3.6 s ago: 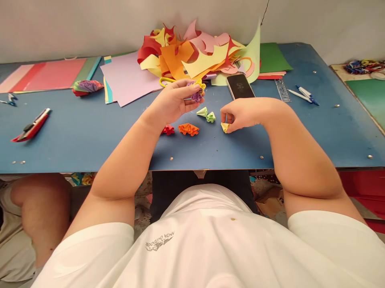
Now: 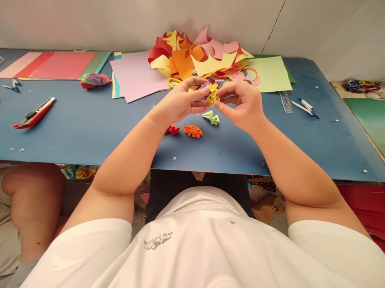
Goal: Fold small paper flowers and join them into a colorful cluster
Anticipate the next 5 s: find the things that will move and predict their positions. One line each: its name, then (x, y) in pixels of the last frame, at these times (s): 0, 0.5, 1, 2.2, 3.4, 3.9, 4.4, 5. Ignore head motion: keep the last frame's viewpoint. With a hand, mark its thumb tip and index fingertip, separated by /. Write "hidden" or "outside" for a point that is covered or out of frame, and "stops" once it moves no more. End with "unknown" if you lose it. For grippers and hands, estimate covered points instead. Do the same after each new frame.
left hand: (212, 88)/(206, 86) (210, 88)/(204, 86) (212, 90)/(209, 89) (213, 94)/(205, 86) (212, 100)/(209, 84) (214, 101)/(209, 86) (216, 102)/(208, 87) (212, 105)/(207, 89)
right hand: (209, 105)/(213, 97) (207, 104)/(210, 95) (207, 104)/(210, 98) (206, 104)/(212, 100) (213, 101)/(217, 96) (214, 99)/(216, 99) (210, 98)/(217, 102) (206, 101)/(213, 104)

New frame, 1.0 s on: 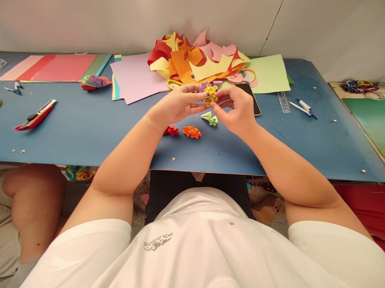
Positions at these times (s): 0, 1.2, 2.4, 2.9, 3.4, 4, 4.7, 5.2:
yellow paper flower: (211, 98) (211, 99) (212, 102) (211, 103) (211, 104) (209, 102) (207, 108) (206, 107)
left hand: (210, 92)/(207, 90) (211, 95)/(204, 88) (211, 101)/(207, 86) (212, 102)/(208, 88) (214, 103)/(206, 89) (210, 106)/(205, 90) (208, 107)/(204, 94) (206, 105)/(203, 92)
right hand: (205, 105)/(209, 100) (204, 105)/(210, 101) (211, 102)/(216, 97) (212, 101)/(214, 101) (208, 99)/(216, 103) (204, 103)/(211, 106) (213, 99)/(217, 101) (215, 99)/(218, 99)

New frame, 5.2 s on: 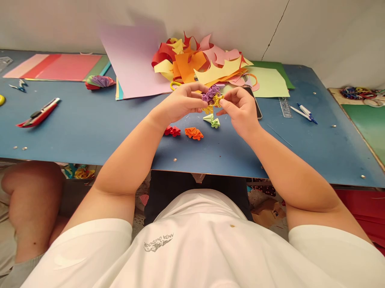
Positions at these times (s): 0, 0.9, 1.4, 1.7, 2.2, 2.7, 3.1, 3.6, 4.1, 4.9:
purple and yellow paper flower cluster: (213, 96) (213, 96) (212, 99) (212, 99) (211, 107) (213, 109) (213, 106) (211, 106) (210, 107) (211, 110)
yellow paper flower: (209, 109) (213, 110) (214, 109) (214, 110) (203, 128) stops
left hand: (209, 107)/(206, 95) (215, 111)/(211, 94) (212, 99)/(207, 95) (213, 97)/(207, 94) (220, 102)/(208, 103) (220, 104)/(207, 104) (221, 105)/(209, 103) (220, 105)/(208, 103) (217, 105)/(208, 103) (221, 111)/(209, 107)
right hand: (218, 102)/(221, 102) (212, 108)/(213, 97) (217, 104)/(216, 98) (214, 108)/(215, 100) (215, 114)/(217, 102) (213, 108)/(211, 105) (213, 107)/(211, 103) (213, 103)/(215, 97) (211, 104)/(213, 95) (214, 106)/(211, 106)

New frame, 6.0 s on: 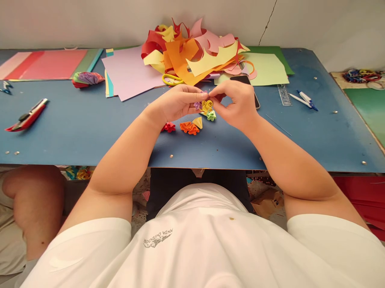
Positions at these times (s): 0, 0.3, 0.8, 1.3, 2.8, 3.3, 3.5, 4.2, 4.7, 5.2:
left hand: (212, 95)/(206, 100) (213, 100)/(205, 101) (209, 94)/(206, 99) (213, 96)/(204, 98) (209, 103)/(207, 98) (208, 103)/(206, 98) (204, 94)/(208, 98) (204, 103)/(200, 98) (209, 107)/(203, 102) (208, 107)/(203, 103)
right hand: (206, 100)/(203, 101) (203, 102)/(206, 103) (205, 109)/(203, 103) (203, 103)/(204, 102) (205, 106)/(209, 106) (211, 102)/(204, 104) (210, 100)/(206, 98) (209, 105)/(203, 104) (209, 105)/(201, 107) (204, 106)/(203, 107)

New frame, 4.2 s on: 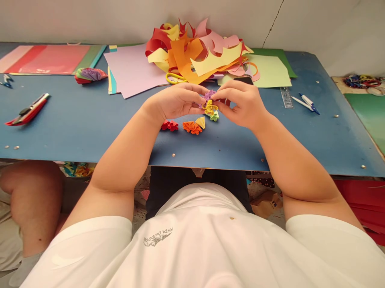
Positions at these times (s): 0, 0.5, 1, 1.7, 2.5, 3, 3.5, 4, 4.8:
purple and yellow paper flower cluster: (209, 102) (208, 105) (207, 105) (210, 105) (207, 112) (208, 112) (207, 113) (207, 112) (209, 106)
left hand: (208, 103)/(204, 98) (213, 107)/(207, 101) (212, 107)/(207, 102) (222, 101)/(209, 96) (215, 115)/(207, 108) (211, 108)/(204, 109) (210, 108)/(204, 110) (207, 107)/(203, 109) (224, 92)/(205, 100)
right hand: (213, 105)/(206, 104) (213, 105)/(205, 107) (208, 106)/(207, 107) (209, 99)/(213, 97) (210, 104)/(205, 109) (214, 104)/(207, 107) (209, 105)/(208, 109) (204, 103)/(209, 97) (208, 96)/(210, 92)

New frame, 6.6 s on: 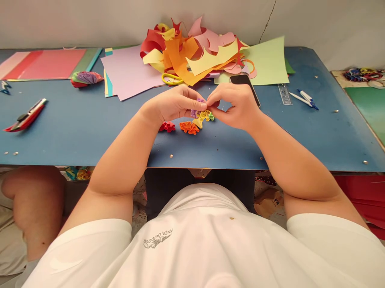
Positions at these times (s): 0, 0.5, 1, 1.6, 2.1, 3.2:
purple and yellow paper flower cluster: (200, 110) (202, 104) (207, 97) (206, 96) (203, 96) (201, 87)
left hand: (212, 110)/(204, 108) (213, 104)/(202, 102) (218, 109)/(210, 96) (216, 109)/(210, 93) (214, 106)/(206, 92) (199, 90)/(197, 80)
right hand: (204, 109)/(201, 110) (201, 101)/(205, 102) (207, 92)/(211, 95) (211, 99)/(210, 100) (207, 98)/(207, 103) (209, 126)/(201, 126)

